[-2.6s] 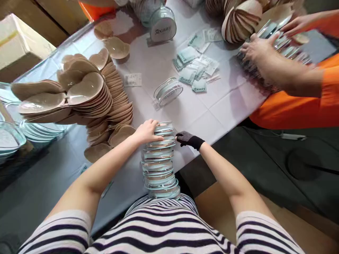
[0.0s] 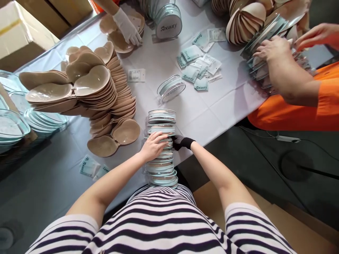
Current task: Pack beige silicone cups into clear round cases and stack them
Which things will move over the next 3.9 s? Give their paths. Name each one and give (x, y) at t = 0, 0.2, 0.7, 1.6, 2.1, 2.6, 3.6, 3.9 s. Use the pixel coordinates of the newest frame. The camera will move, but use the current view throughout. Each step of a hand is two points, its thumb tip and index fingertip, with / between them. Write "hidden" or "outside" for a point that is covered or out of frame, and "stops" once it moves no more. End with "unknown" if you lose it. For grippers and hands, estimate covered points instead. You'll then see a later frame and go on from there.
stack of clear round cases with cups inside: (162, 150) (162, 149) (164, 146) (165, 144) (163, 145) (161, 146) (164, 137) (164, 142)
left hand: (163, 146)/(169, 143) (163, 146)/(169, 143) (161, 144)/(146, 132) (164, 155)/(167, 148) (159, 158)/(163, 158) (159, 156)/(164, 153) (163, 148)/(166, 149) (159, 146)/(164, 141)
right hand: (169, 145)/(169, 143) (170, 143)/(172, 144) (165, 140)/(167, 143) (176, 152)/(174, 150) (169, 155)/(167, 151) (166, 158)/(165, 155) unknown

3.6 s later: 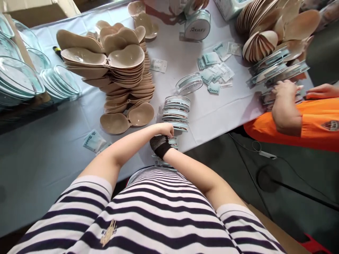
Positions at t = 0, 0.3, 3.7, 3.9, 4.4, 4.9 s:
left hand: (170, 136)/(172, 138) (168, 133)/(172, 130) (165, 152)/(162, 135) (163, 152)/(159, 134) (163, 151)/(150, 137) (164, 149)/(151, 143)

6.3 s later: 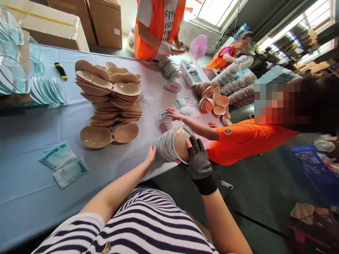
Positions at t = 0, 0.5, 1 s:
stack of clear round cases with cups inside: (173, 145) (180, 143) (181, 144)
left hand: (155, 146)/(154, 143) (165, 147)/(164, 132) (160, 147)/(162, 127)
right hand: (175, 157)/(185, 137) (190, 151)/(200, 139) (193, 164)/(212, 153)

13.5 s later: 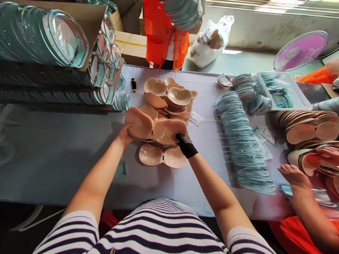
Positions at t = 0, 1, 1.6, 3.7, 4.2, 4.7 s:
bunch of nested beige silicone cups: (156, 128) (159, 168) (163, 161) (151, 149) (147, 148) (145, 150)
left hand: (134, 123)/(138, 123) (136, 167)/(136, 162) (149, 166)/(146, 162) (140, 164)/(135, 158) (155, 161)/(155, 159) (170, 181)/(170, 179)

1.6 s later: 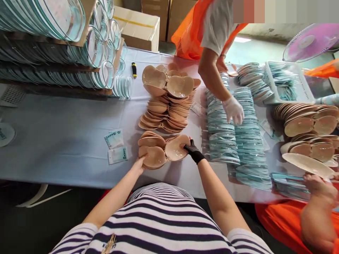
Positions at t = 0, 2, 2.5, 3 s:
bunch of nested beige silicone cups: (163, 149) (152, 137) (148, 135) (145, 137)
left hand: (149, 153)/(146, 149) (140, 151)/(136, 146) (155, 148)/(155, 147) (169, 167)/(169, 165)

